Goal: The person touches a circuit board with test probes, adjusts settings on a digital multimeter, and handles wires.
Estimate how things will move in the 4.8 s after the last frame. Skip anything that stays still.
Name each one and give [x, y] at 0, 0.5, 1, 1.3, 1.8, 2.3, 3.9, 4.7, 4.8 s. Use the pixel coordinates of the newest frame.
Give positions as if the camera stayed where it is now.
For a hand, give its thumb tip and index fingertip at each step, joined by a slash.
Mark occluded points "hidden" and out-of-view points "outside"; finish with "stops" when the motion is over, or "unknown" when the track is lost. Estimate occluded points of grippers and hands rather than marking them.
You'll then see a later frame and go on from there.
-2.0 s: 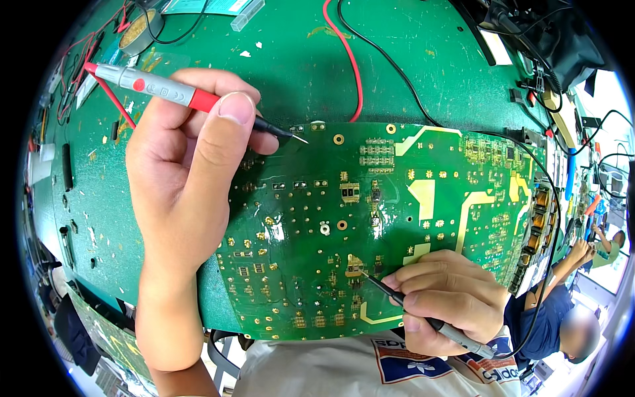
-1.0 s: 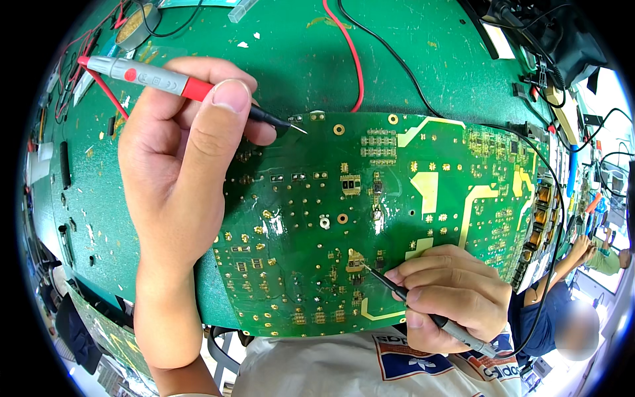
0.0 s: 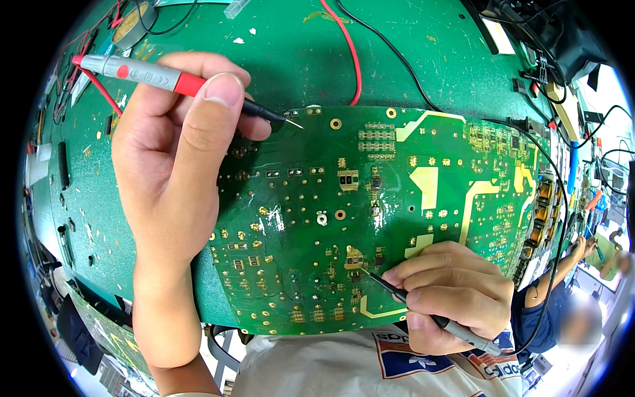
red test probe with lead: [177, 81] [171, 84] [151, 101] [262, 149] hidden [58, 111] [77, 119] stops
black test probe with lead: [439, 320] [441, 320] [501, 283] [490, 279] hidden [51, 120] [103, 105] [107, 118] [109, 118]
left hand: [203, 80]/[233, 79] [192, 82]/[224, 77] [133, 108]/[185, 140] [279, 287]/[356, 215] unknown
right hand: [411, 301]/[412, 298] [415, 306]/[415, 300] [450, 306]/[448, 279] [453, 330]/[443, 323] outside/[373, 346] outside outside outside outside

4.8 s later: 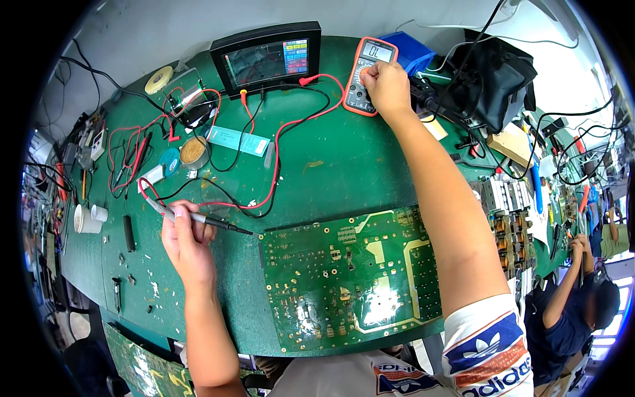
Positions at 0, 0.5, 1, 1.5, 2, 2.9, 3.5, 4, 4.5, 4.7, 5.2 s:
red test probe with lead: [169, 212] [170, 212] [168, 208] [169, 200] [170, 223] [186, 201] stops
black test probe with lead: [203, 219] [205, 219] [200, 216] [189, 228] [177, 261] [174, 253] stops
orange digital multimeter: [369, 76] [369, 77] [368, 77] [365, 76] [379, 64] stops
left hand: [176, 205]/[192, 207] [180, 204]/[196, 209] [177, 201]/[192, 204] [175, 194]/[191, 211] [187, 230]/[165, 217] [285, 98]/[287, 105] [285, 85]/[291, 91] [282, 87]/[290, 94] [281, 91]/[289, 98] [292, 99]/[292, 111] [302, 82]/[311, 87]
right hand: [364, 76]/[372, 76] [364, 78]/[372, 74] [367, 77]/[373, 74] [369, 78]/[371, 72] [313, 60]/[327, 47] [312, 37]/[302, 24] [321, 50]/[299, 23] [320, 47]/[310, 29] stops

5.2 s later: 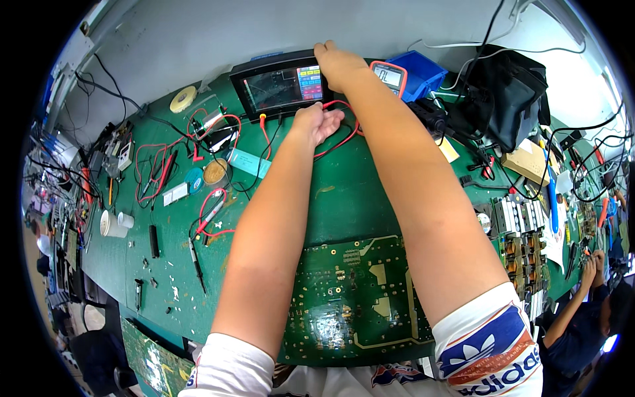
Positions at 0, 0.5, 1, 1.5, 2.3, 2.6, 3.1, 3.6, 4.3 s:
orange digital multimeter: [386, 86] [386, 86] [377, 101] [380, 99] [383, 103] [383, 103] [377, 102] stops
left hand: [319, 105]/[327, 109] [327, 110]/[333, 118] [378, 125]/[373, 130] [380, 117]/[369, 126] [307, 120]/[289, 130] [316, 120]/[303, 131] [313, 121]/[296, 123] [313, 117]/[299, 117] [329, 90]/[325, 80]
right hand: [332, 75]/[322, 52] [334, 80]/[323, 52] [364, 62]/[356, 39] [370, 60]/[379, 68] [392, 82]/[384, 63] [395, 83]/[382, 61] [392, 83]/[378, 60] [391, 82]/[377, 60] [388, 85]/[375, 61]

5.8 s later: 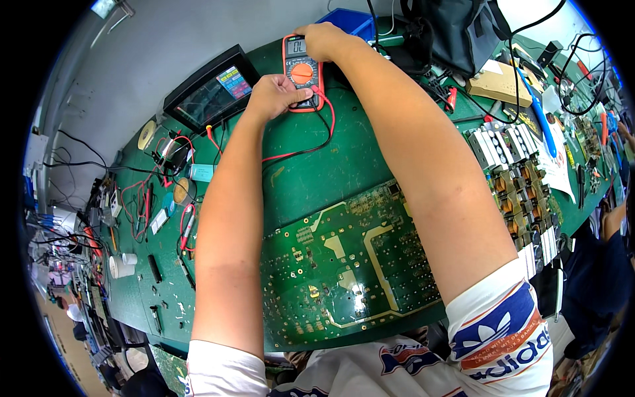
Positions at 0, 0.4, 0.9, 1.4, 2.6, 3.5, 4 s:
red test probe with lead: [187, 234] [187, 234] [187, 234] [198, 216] hidden [311, 242] [336, 266]
black test probe with lead: [186, 272] [188, 274] [190, 276] [195, 269] [98, 304] [253, 289] [276, 321]
orange digital multimeter: [303, 72] [302, 71] [284, 86] stops
left hand: [311, 93]/[292, 97] [280, 89]/[259, 103] [169, 231]/[166, 229] [198, 226]/[193, 222] [79, 238]/[94, 243] [288, 287]/[285, 259] [297, 311]/[291, 303]
right hand: [314, 49]/[294, 33] [312, 46]/[293, 27] [270, 93]/[230, 75] [293, 208]/[253, 187] [216, 295]/[231, 271] [298, 284]/[293, 269] [315, 296]/[297, 284]

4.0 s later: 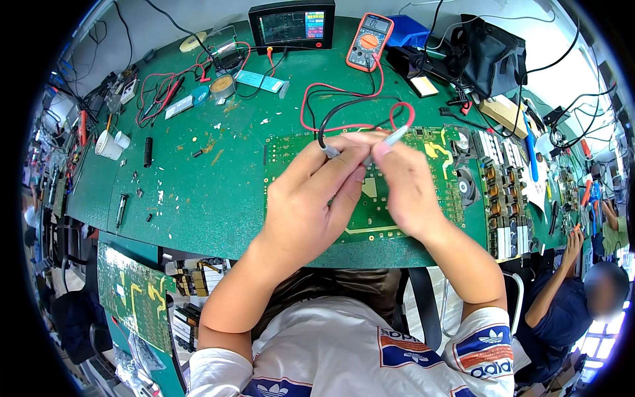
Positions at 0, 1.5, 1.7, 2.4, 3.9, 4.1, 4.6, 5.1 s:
red test probe with lead: [390, 141] [413, 222] [414, 221] [395, 237] [389, 236] [388, 237] [387, 239] [382, 241]
black test probe with lead: [335, 156] [266, 189] [268, 202] [279, 241] [278, 229] [284, 222] [283, 214] [283, 212]
left hand: [348, 165]/[359, 141] [259, 176]/[279, 169] [275, 185]/[281, 179] [310, 210]/[302, 194] [317, 187]/[297, 182] [321, 181]/[300, 178] [317, 175]/[302, 174] [316, 174]/[301, 173]
right hand: [383, 139]/[352, 146] [375, 217]/[370, 203] [372, 215]/[369, 199] [359, 224]/[360, 199] [355, 215]/[356, 199] stops

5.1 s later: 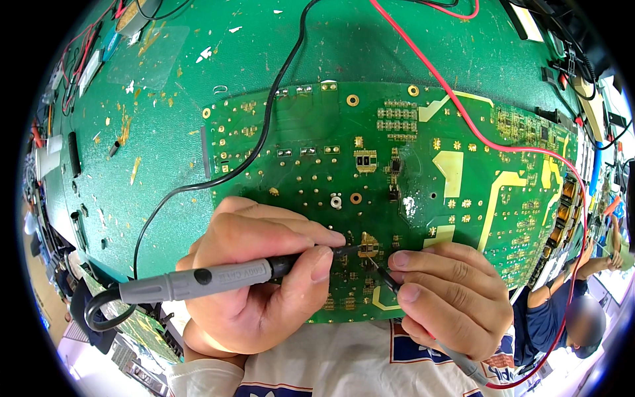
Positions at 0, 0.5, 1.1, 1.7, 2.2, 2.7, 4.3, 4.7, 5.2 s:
red test probe with lead: [431, 337] [429, 337] [426, 334] [407, 303] [403, 298] [529, 298] hidden hidden hidden
black test probe with lead: [266, 269] [269, 269] [277, 240] [369, 166] [357, 157] [282, 109] [276, 105] stops
left hand: [330, 252]/[290, 235] [329, 252]/[290, 237] [318, 229]/[305, 231] [377, 204]/[356, 194] [371, 197]/[350, 182] [335, 133]/[317, 139] [322, 105]/[318, 116] [321, 108]/[316, 123] [323, 109]/[317, 123]
right hand: [394, 310]/[404, 288] [395, 304]/[400, 289] [388, 300]/[397, 284] [384, 283]/[392, 281] [382, 284]/[388, 280] [482, 312]/[476, 282] outside outside outside

